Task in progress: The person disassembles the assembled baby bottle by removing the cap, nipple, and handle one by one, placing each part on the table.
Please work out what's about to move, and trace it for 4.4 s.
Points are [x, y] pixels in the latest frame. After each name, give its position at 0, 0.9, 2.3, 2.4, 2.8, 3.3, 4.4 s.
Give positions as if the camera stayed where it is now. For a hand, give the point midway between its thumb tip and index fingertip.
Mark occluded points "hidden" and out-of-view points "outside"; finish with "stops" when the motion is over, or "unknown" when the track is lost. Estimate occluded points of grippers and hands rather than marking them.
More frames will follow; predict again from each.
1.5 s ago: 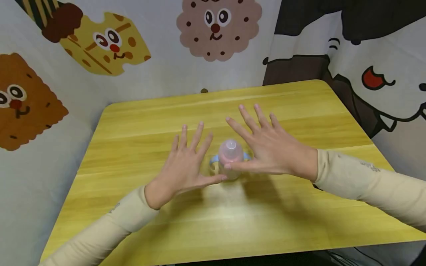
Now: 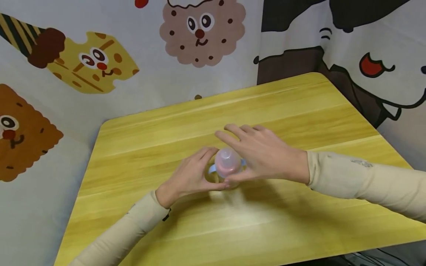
clear baby bottle body with blue handles: [228, 176] [226, 176] [209, 162] [208, 161] [206, 159] stops
clear dome bottle cap: [228, 158] [227, 159] [221, 147] [220, 146] [219, 142] [218, 144] [221, 138]
pink nipple collar with straw: [228, 163] [226, 164] [218, 152] [217, 151] [215, 148] stops
left hand: [226, 170] [231, 174] [215, 163] [214, 162] [212, 159] [212, 159] [209, 158]
right hand: [221, 158] [223, 156] [223, 145] [223, 145] [223, 143] [221, 145] [221, 141]

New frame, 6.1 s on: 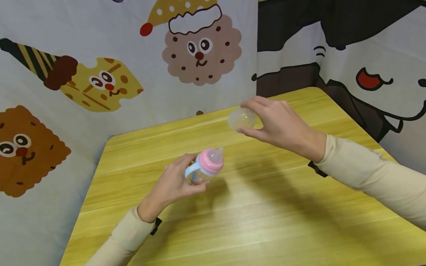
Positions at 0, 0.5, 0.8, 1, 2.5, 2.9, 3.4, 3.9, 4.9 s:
clear dome bottle cap: [242, 120] [250, 117] [256, 115] [260, 115] [273, 124] [272, 125] [272, 125] [272, 124] hidden
right hand: [242, 120] [248, 115] [255, 114] [259, 114] [272, 119] [272, 119] [270, 119] [274, 119] [253, 106]

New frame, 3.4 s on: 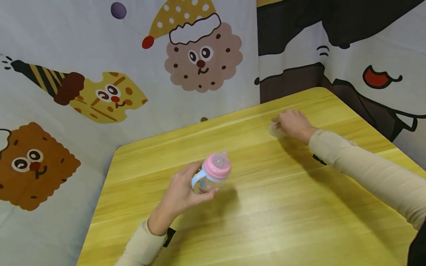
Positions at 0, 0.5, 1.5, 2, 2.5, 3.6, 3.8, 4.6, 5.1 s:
clear baby bottle body with blue handles: [208, 181] [208, 179] [206, 182] [207, 181] [208, 182] [206, 185] [206, 187] [208, 194] [210, 196]
pink nipple collar with straw: [218, 166] [218, 164] [216, 165] [216, 164] [217, 164] [219, 169] [221, 172] [220, 184] [222, 183]
left hand: [215, 177] [215, 176] [213, 178] [213, 179] [214, 180] [214, 183] [214, 186] [215, 197] [215, 198]
right hand: [275, 123] [278, 122] [255, 111] [236, 122] [217, 154] [218, 177] [219, 180] [215, 192] [219, 192]

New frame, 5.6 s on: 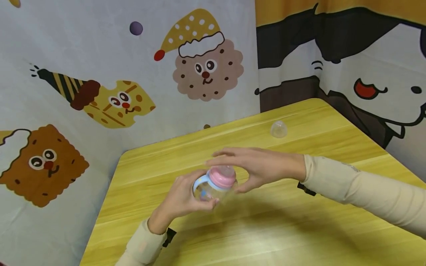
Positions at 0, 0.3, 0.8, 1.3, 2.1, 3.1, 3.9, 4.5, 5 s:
pink nipple collar with straw: [223, 175] [223, 171] [228, 177] [230, 174] [231, 173] [232, 172] [231, 169] [232, 159] [235, 146]
right hand: [220, 180] [217, 163] [227, 173] [228, 173] [228, 178] [231, 170] [228, 172] [230, 163] [235, 151]

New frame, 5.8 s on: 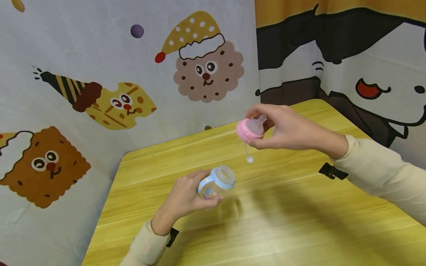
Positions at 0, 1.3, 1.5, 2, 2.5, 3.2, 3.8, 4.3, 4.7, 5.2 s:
clear baby bottle body with blue handles: [217, 185] [218, 183] [217, 184] [217, 183] [215, 182] [216, 181] [213, 181] [210, 180] [207, 178] [205, 177]
pink nipple collar with straw: [251, 129] [276, 131] [277, 132] [277, 135] [273, 138] [275, 140] [267, 138] [262, 135] [261, 133] [256, 135]
left hand: [219, 188] [221, 187] [220, 187] [220, 184] [218, 183] [219, 183] [216, 181] [213, 180] [210, 179] [208, 177]
right hand: [250, 132] [273, 132] [274, 133] [274, 136] [271, 139] [273, 143] [266, 140] [261, 136] [261, 135] [257, 136]

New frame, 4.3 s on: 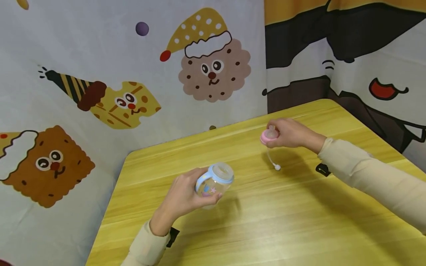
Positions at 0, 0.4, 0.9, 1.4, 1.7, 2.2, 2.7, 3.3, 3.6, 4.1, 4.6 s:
clear baby bottle body with blue handles: [216, 183] [213, 181] [211, 179] [210, 178] [210, 178] [208, 177] [209, 178] [211, 180] stops
pink nipple collar with straw: [270, 137] [269, 135] [264, 136] [262, 138] [262, 138] [261, 139] [263, 140] [264, 143] stops
left hand: [219, 183] [216, 182] [214, 180] [213, 179] [214, 178] [211, 179] [212, 180] [215, 181] [218, 180] stops
right hand: [269, 138] [268, 137] [264, 137] [264, 139] [264, 139] [263, 140] [266, 137] [263, 142] [249, 159] [233, 185] [228, 186]

